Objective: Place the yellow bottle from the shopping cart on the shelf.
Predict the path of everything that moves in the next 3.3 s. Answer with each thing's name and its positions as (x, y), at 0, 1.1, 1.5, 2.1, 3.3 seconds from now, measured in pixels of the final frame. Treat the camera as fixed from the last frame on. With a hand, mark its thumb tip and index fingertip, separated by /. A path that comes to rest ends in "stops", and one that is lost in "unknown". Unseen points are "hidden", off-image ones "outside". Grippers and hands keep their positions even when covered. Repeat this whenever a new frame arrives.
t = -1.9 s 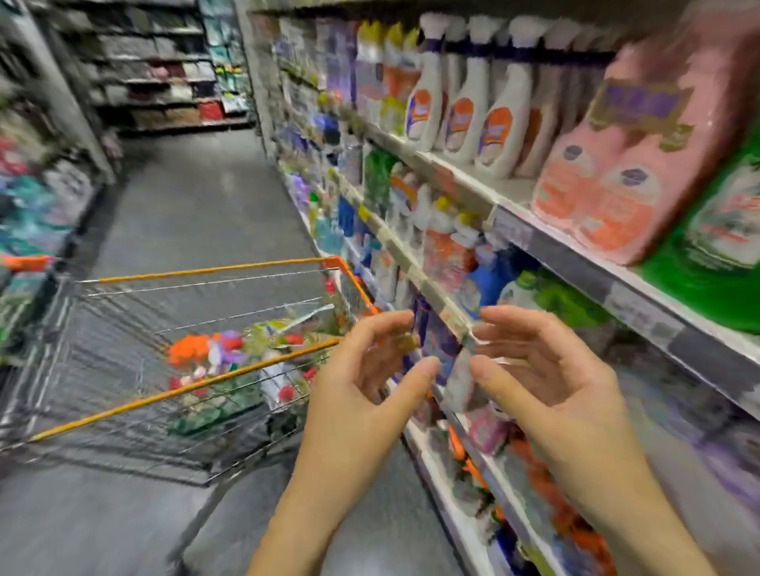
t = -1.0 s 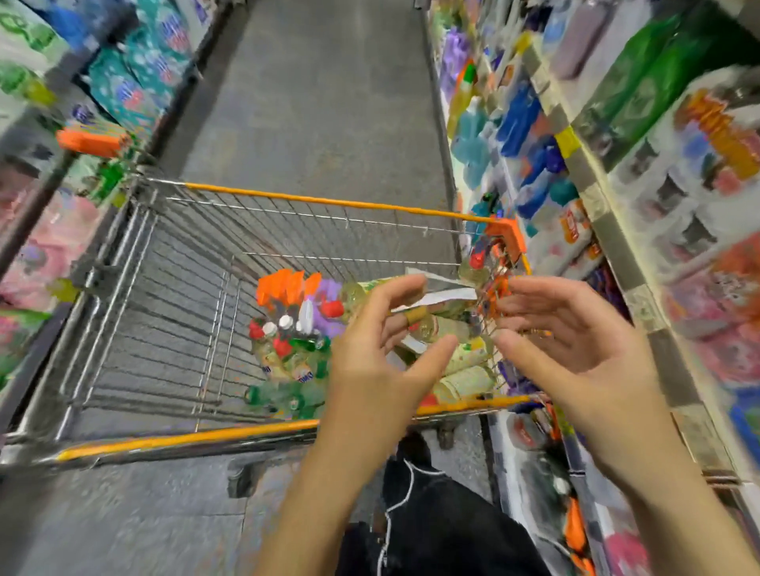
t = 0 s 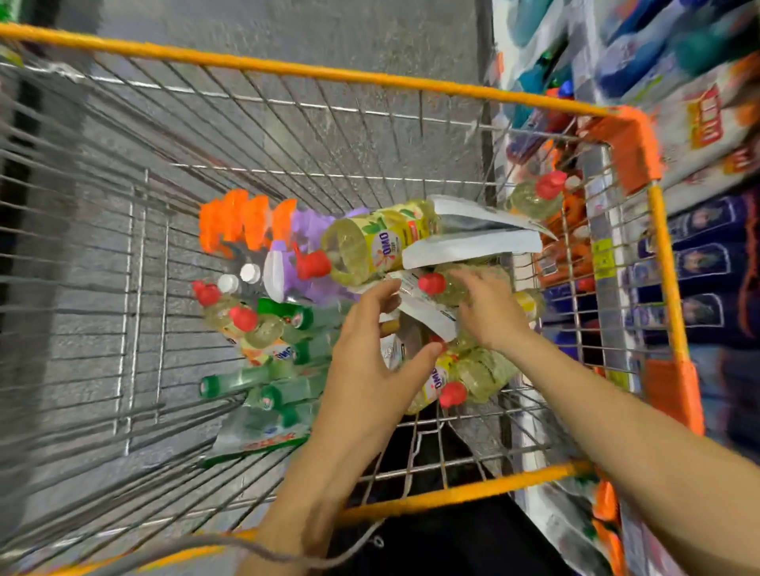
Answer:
orange-label OMO dish soap bottle: (465, 285) (724, 330) (588, 395) (585, 463) hidden
left hand: (441, 345)/(408, 279) (681, 414)/(619, 273) outside/(599, 448) unknown

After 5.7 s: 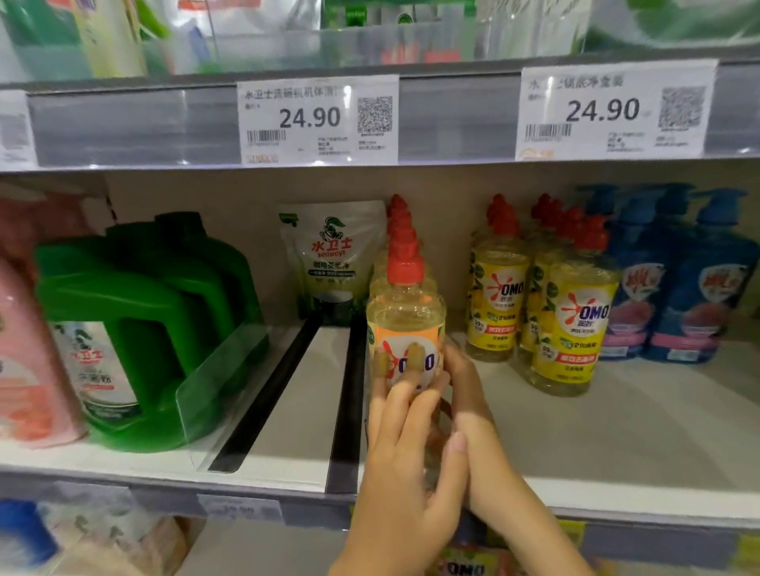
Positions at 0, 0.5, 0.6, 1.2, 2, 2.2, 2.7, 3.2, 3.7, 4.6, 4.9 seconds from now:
left hand: (471, 432)/(465, 375) (376, 450)/(368, 399) (335, 477)/(327, 422) outside unknown
right hand: (433, 388)/(420, 361) (425, 456)/(421, 385) (388, 479)/(385, 408) outside outside outside outside outside outside unknown

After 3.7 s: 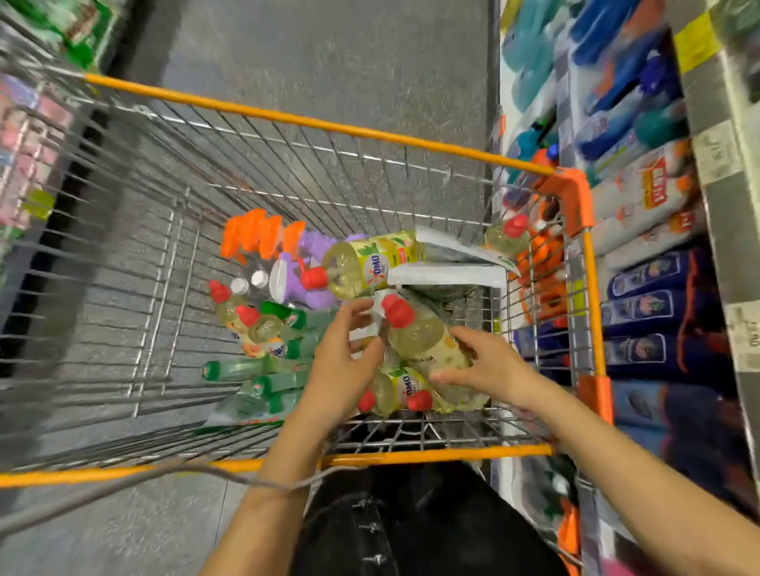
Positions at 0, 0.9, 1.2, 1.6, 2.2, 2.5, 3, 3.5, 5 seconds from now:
yellow-label OMO dish soap bottle: (430, 347) (171, 313) (134, 312) hidden hidden hidden hidden hidden hidden
left hand: (379, 338)/(380, 304) (63, 204)/(229, 213) (24, 238)/(186, 223) unknown
right hand: (420, 377)/(433, 333) (168, 367)/(201, 259) (140, 350)/(210, 247) unknown

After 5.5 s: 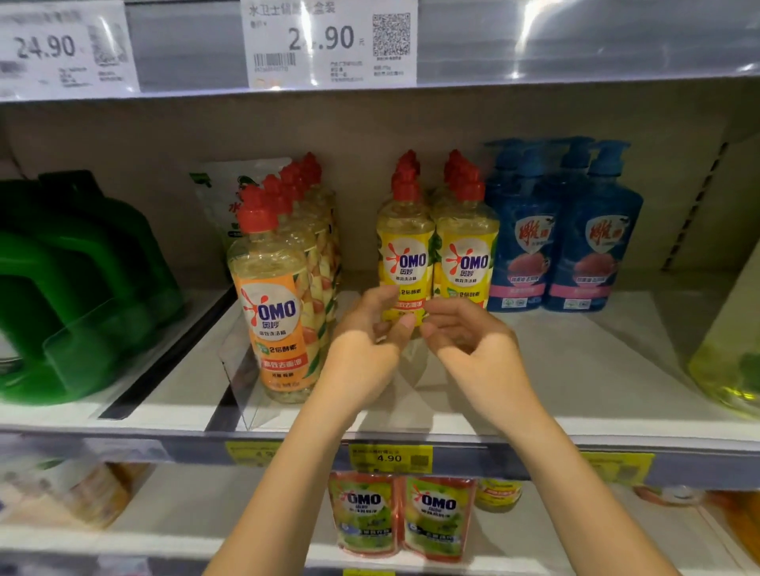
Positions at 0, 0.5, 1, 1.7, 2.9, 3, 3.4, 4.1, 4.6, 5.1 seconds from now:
left hand: (408, 317)/(402, 286) (235, 432)/(237, 381) outside unknown
right hand: (420, 325)/(419, 307) (260, 444)/(266, 385) outside unknown

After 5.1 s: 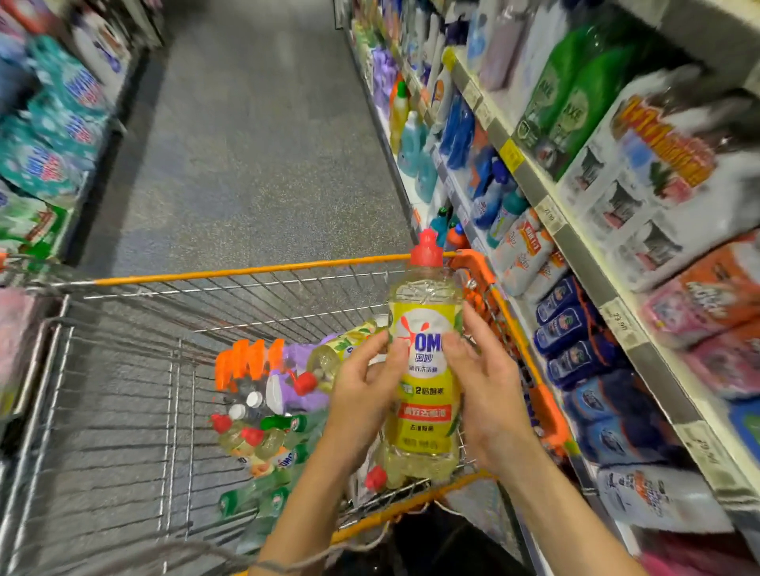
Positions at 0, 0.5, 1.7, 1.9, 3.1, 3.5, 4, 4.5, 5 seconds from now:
yellow-label OMO dish soap bottle: (424, 371) outside hidden hidden hidden hidden hidden hidden hidden
left hand: (412, 342)/(419, 337) (516, 535)/(537, 502) unknown
right hand: (439, 342)/(445, 301) outside/(601, 456) unknown

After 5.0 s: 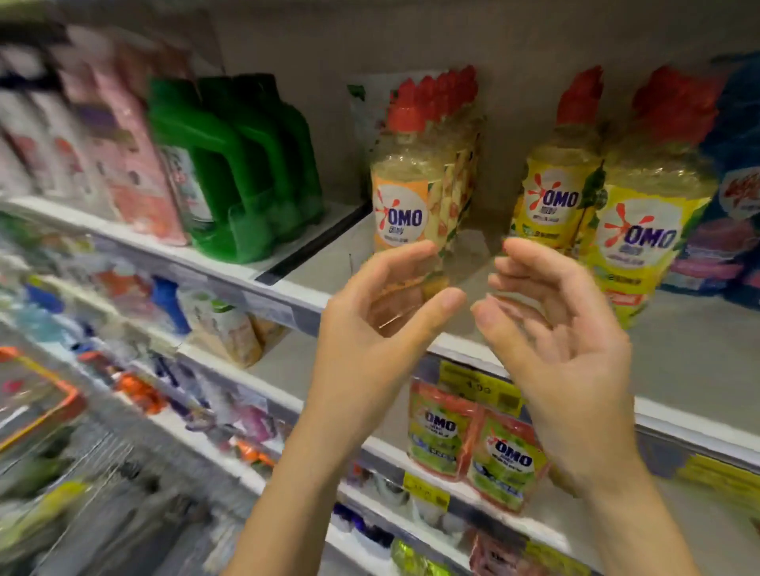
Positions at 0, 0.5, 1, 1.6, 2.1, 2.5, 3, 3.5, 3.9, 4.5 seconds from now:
yellow-label OMO dish soap bottle: hidden (30, 520) (30, 520) (30, 520) (30, 520) (15, 540) (46, 547) (27, 541) outside outside
left hand: (460, 294)/(444, 251) outside outside outside outside outside outside outside outside outside
right hand: (481, 308)/(504, 242) outside outside outside outside outside (28, 516)/outside outside outside outside

